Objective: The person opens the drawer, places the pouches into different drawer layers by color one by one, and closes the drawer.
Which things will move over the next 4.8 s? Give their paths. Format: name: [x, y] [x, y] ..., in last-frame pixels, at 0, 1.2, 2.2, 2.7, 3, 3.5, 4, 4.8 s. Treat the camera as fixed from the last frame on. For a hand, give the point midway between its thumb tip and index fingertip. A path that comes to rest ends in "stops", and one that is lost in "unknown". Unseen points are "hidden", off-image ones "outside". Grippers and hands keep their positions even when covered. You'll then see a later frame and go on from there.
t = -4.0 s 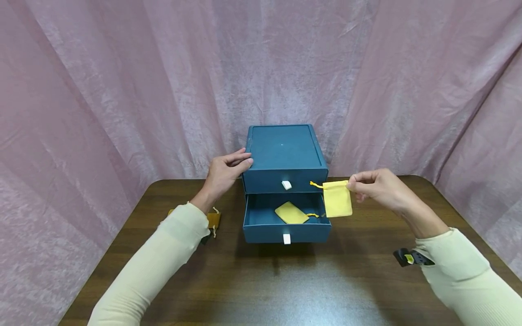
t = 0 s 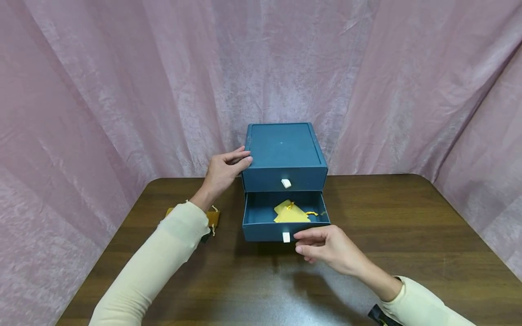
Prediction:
right hand: [293, 244] [285, 241] [283, 239] [283, 236] [283, 235] [283, 232] [283, 230] [283, 225]

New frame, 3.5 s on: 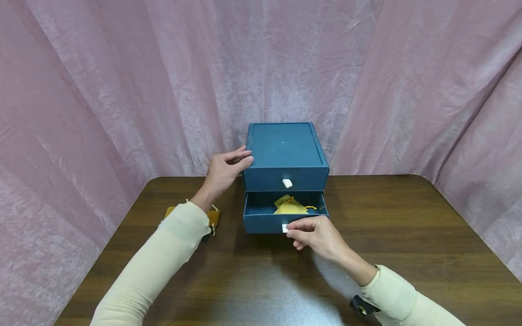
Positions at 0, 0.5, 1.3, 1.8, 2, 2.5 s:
right hand: [284, 232] [283, 230] [284, 225] [284, 222] [284, 221] [284, 217]

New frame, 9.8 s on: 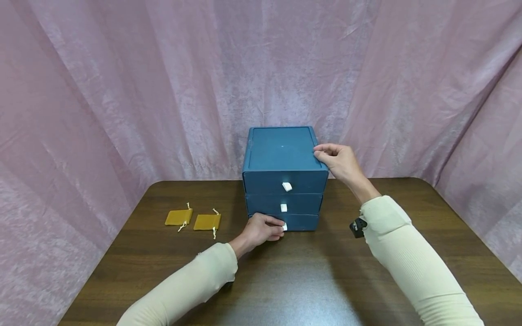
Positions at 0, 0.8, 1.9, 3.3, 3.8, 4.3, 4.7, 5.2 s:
teal drawer with white tab: [284, 223] [284, 226] [284, 231] [285, 238] stops
left hand: [282, 228] [283, 234] [284, 244] [285, 256] [285, 259] [277, 254] [272, 241] [262, 228]

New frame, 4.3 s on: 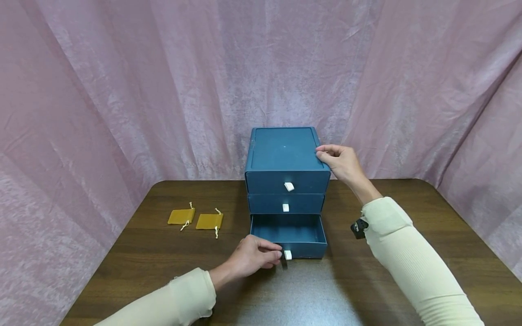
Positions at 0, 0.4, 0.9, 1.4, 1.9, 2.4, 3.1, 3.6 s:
left hand: [279, 253] [273, 240] [263, 227] [253, 218] [243, 211] [232, 208] [220, 210] [217, 218]

